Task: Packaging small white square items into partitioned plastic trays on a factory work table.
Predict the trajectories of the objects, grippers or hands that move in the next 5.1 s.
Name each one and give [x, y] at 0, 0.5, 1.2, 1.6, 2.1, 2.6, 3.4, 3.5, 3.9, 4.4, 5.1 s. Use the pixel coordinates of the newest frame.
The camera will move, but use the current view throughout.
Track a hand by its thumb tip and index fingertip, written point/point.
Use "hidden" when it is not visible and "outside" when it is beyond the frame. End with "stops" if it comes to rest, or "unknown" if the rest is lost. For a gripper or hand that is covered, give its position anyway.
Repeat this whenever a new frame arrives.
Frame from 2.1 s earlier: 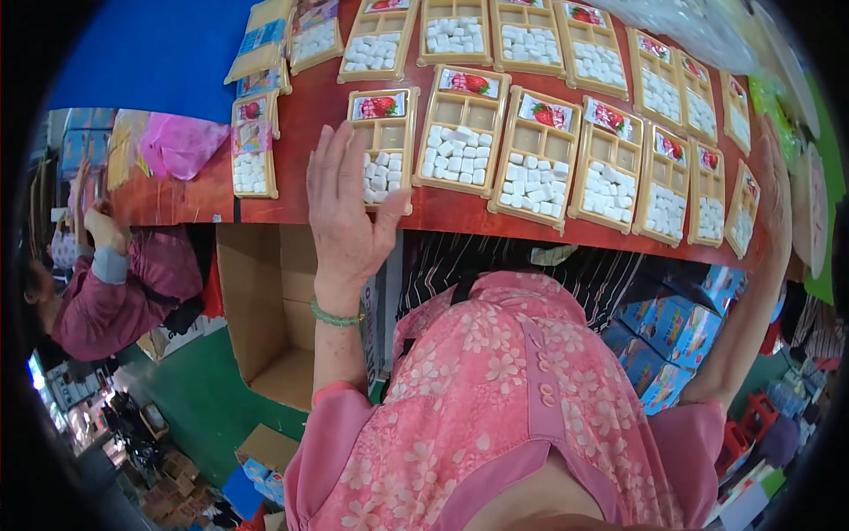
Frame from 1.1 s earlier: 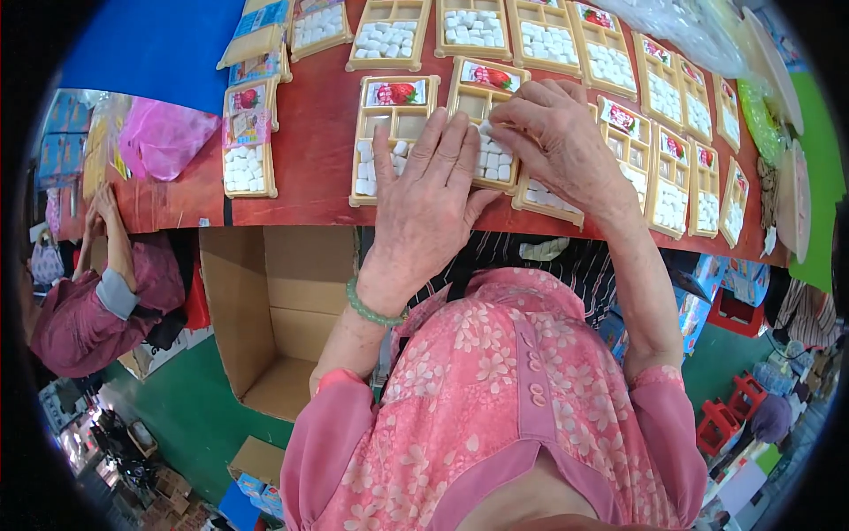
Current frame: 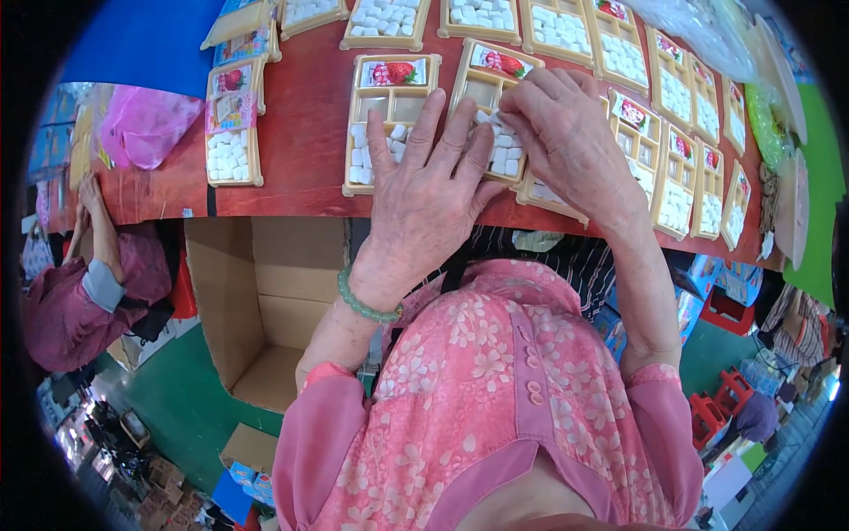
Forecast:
left hand: [492, 185]/[482, 130] [498, 185]/[477, 127] [500, 177]/[481, 115] [497, 171]/[478, 115] [495, 167]/[470, 125] [475, 150]/[471, 104] [468, 127]/[459, 85] [465, 125]/[456, 85] [476, 119]/[468, 80] [463, 114]/[463, 75] [451, 115]/[437, 53]
right hand: [511, 113]/[514, 107] [510, 128]/[507, 121] [528, 150]/[513, 120] [509, 128]/[511, 109] [506, 131]/[510, 116] [505, 139]/[507, 129] [467, 133]/[468, 125] [462, 125]/[462, 117] [461, 118]/[459, 106] [471, 116]/[470, 107] [606, 256]/[614, 266]

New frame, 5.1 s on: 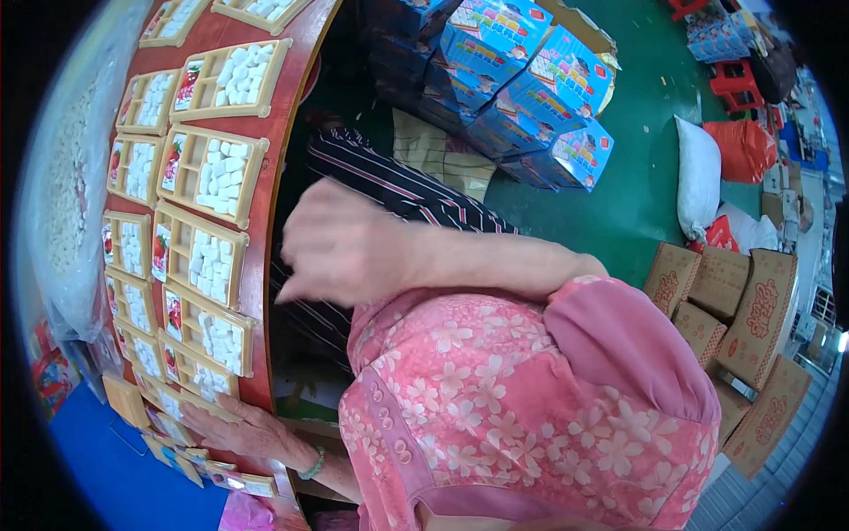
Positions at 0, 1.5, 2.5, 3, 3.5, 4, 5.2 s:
left hand: [218, 397]/[184, 405] [216, 393]/[185, 404] [211, 397]/[182, 406] [211, 397]/[183, 405] [211, 396]/[183, 402] [209, 393]/[180, 399] [178, 393]/[157, 396]
right hand: [293, 294]/[310, 272] [545, 105]/[571, 65] [525, 136]/[515, 131] [530, 130]/[519, 125] [549, 115]/[541, 117] [548, 169]/[540, 170] [561, 190]/[533, 162]

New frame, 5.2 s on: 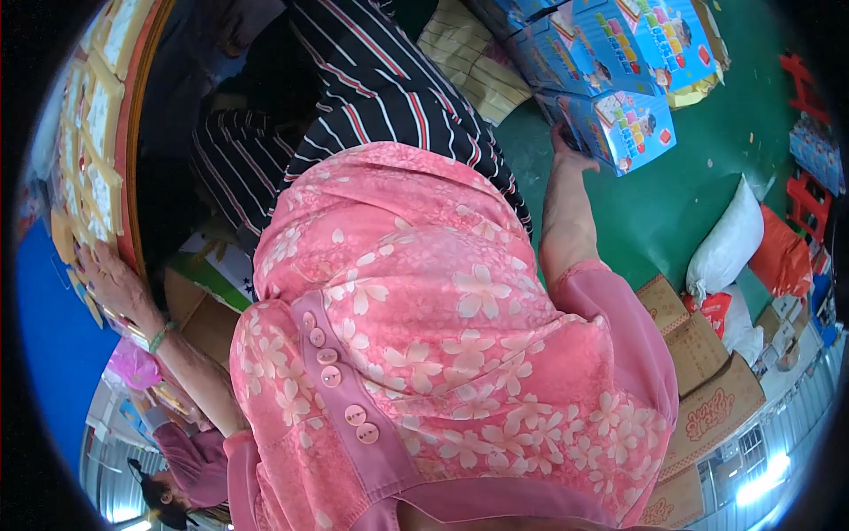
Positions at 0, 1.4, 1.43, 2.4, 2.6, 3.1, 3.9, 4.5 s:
left hand: [99, 241]/[85, 241] [100, 249]/[86, 244] [100, 249]/[86, 244] [104, 275]/[87, 276] [110, 288]/[89, 288] [129, 295]/[110, 297] [88, 273]/[93, 278] [230, 46]/outside
right hand: [602, 171]/[588, 128] [623, 141]/[609, 119] [624, 141]/[609, 119] [512, 181]/[514, 176] [501, 170]/[503, 166] [527, 146]/[527, 137] [490, 64]/[493, 75] [490, 56]/[493, 78]

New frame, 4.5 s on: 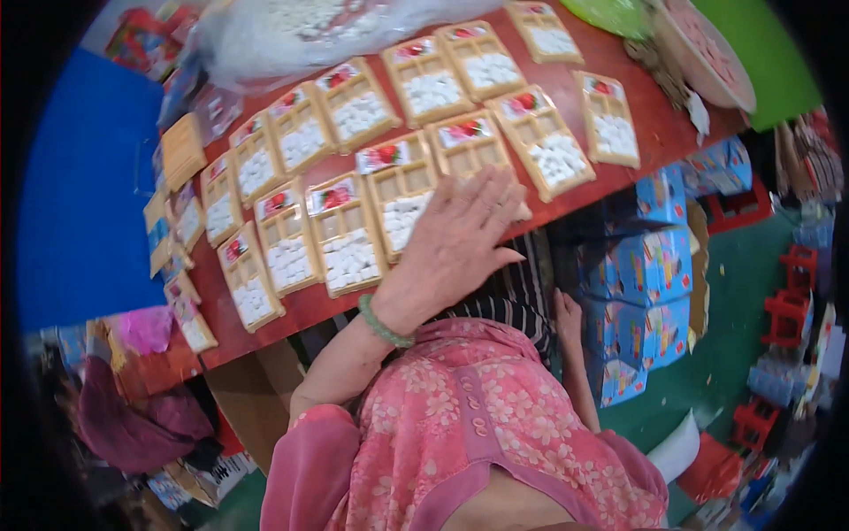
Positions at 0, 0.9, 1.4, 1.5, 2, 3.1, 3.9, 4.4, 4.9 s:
stack of clear plastic lids: [183, 84] [183, 84] [196, 82] [187, 89] [173, 92] hidden [209, 186] [445, 174] [358, 273]
left hand: [515, 257]/[522, 188] [235, 101]/[225, 108] [217, 109]/[210, 118] [209, 119]/[206, 119] [199, 104]/[193, 113] [203, 57]/[199, 53] [345, 226]/[310, 77] [443, 250]/[404, 140] [467, 280]/[457, 182]
right hand: [559, 291]/[551, 303] [563, 310]/[561, 315] [596, 307]/[594, 317] [635, 216]/[628, 225] [551, 67]/[551, 74] unknown

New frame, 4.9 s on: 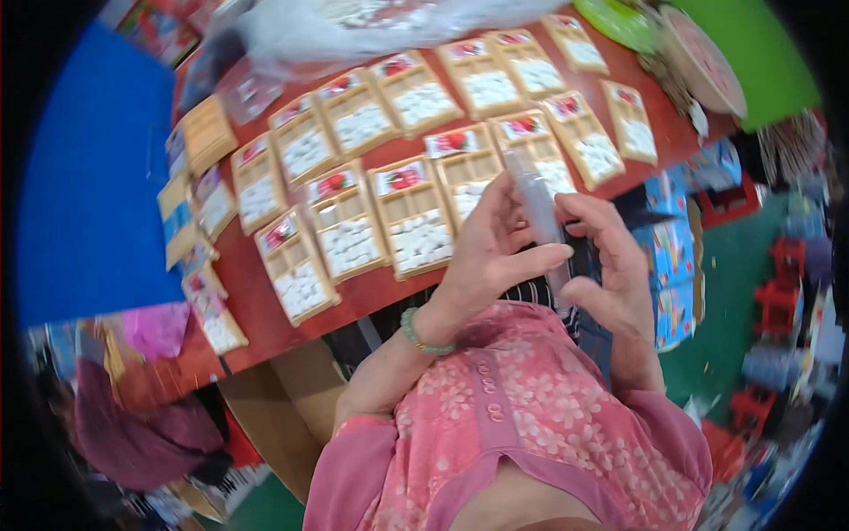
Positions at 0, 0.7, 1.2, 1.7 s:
stack of clear plastic lids: [541, 228] [592, 297] [618, 244] [591, 311]
left hand: [560, 253]/[533, 171] [548, 349]/[576, 259] [569, 285]/[601, 252] [612, 323]/[636, 281]
right hand: [558, 282]/[568, 203] [685, 197]/[683, 190] [682, 105]/[686, 103] [699, 203]/[675, 185]

